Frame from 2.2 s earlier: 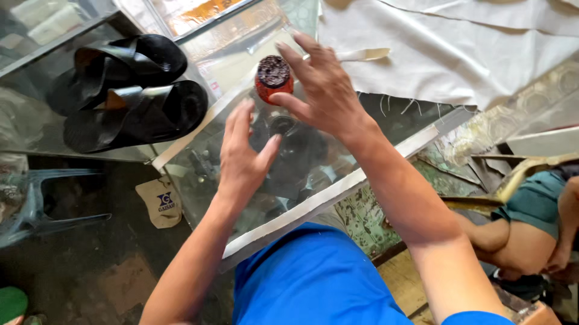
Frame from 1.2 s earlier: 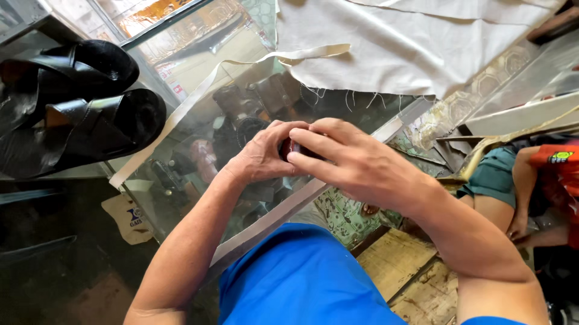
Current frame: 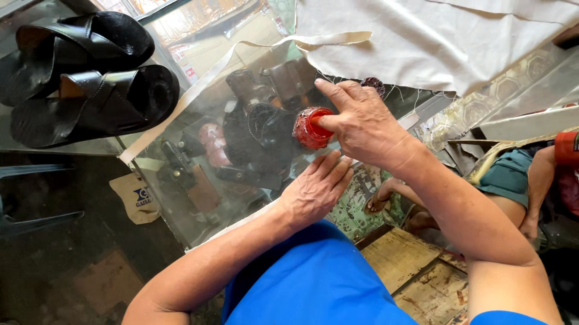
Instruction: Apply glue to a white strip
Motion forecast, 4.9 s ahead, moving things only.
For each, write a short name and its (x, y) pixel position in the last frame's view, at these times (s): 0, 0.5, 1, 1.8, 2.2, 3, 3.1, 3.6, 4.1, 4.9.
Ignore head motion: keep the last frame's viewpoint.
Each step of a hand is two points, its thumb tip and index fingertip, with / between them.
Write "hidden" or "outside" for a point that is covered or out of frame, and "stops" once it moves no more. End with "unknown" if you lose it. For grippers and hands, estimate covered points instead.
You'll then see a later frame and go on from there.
right hand: (338, 121)/(323, 123) (358, 128)/(344, 125) (432, 153)/(435, 137) (426, 146)/(421, 120) (408, 155)/(396, 127) (362, 133)/(329, 116) (350, 130)/(320, 115) (360, 145)/(345, 144) (423, 153)/(417, 125) (419, 142)/(413, 119)

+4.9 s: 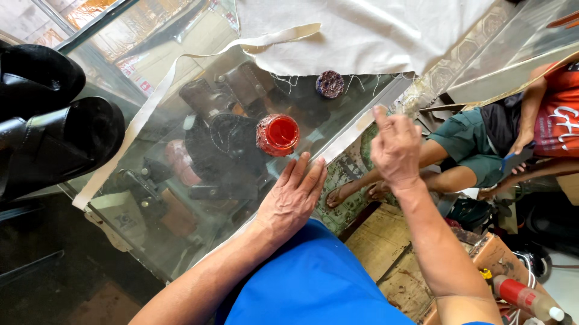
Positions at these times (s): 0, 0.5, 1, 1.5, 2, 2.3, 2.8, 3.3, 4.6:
right hand: (387, 128)/(377, 106) (389, 127)/(376, 100) (383, 135)/(370, 115) (399, 125)/(392, 102) (379, 138)/(361, 121) (414, 107)/(411, 77) (309, 131)/(279, 128) (351, 163)/(340, 159) (382, 138)/(366, 116)

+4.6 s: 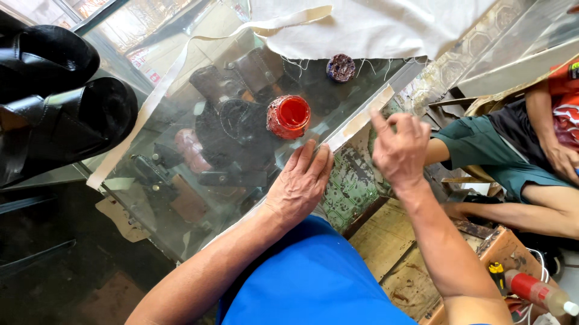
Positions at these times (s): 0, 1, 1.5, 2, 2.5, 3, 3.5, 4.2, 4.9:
right hand: (393, 123)/(377, 100) (400, 94)/(403, 61) (395, 90)/(384, 56) (418, 84)/(417, 69) (351, 154)/(338, 133) (373, 134)/(359, 109) (441, 98)/(473, 62) (392, 93)/(386, 58) (386, 93)/(387, 59)

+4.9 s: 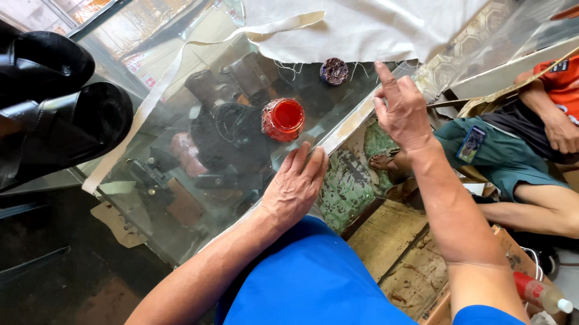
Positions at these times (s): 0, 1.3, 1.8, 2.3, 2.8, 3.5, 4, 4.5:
right hand: (380, 96)/(380, 63) (385, 91)/(405, 58) (451, 103)/(479, 76) (401, 102)/(424, 88) (407, 104)/(429, 94) (339, 63)/(324, 44) (332, 87)/(319, 42) (326, 111)/(287, 112)

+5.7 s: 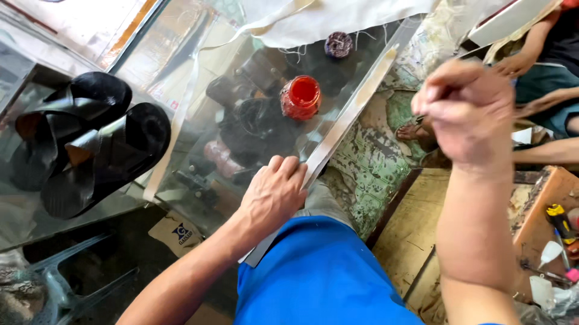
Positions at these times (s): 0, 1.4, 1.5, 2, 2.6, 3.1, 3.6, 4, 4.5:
left hand: (298, 182)/(295, 181) (323, 182)/(327, 157) (322, 182)/(327, 158) (319, 180)/(327, 158) (332, 169)/(335, 151) (385, 38)/(377, 47) (385, 45)/(381, 49) stops
right hand: (431, 104)/(430, 82) (377, 113)/(359, 103) (377, 114)/(359, 101) (380, 117)/(359, 98) (378, 118)/(357, 99) (388, 126)/(362, 103) (385, 119)/(362, 104) (371, 150)/(354, 140) (386, 121)/(360, 98)

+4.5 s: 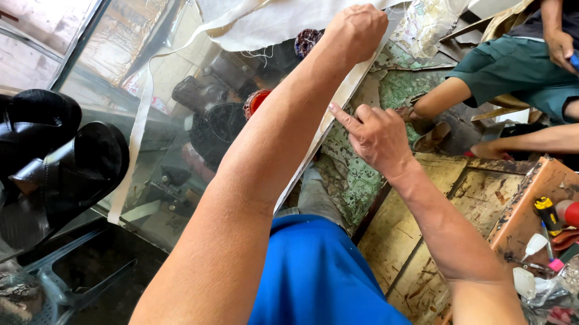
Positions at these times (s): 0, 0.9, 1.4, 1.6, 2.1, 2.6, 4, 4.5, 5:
left hand: (364, 31)/(361, 44) (367, 27)/(368, 41) (369, 24)/(367, 42) (368, 23)/(365, 43) (364, 23)/(364, 36) (364, 52)/(368, 54) (366, 33)/(371, 38) (362, 36)/(367, 41) (369, 37)/(377, 37)
right hand: (361, 124)/(332, 102) (351, 134)/(327, 116) (333, 153)/(322, 124) (333, 159)/(317, 141) (319, 192)/(303, 173) (303, 143)/(279, 123) (275, 166)/(270, 148) (338, 191)/(329, 181) (337, 158)/(329, 118)

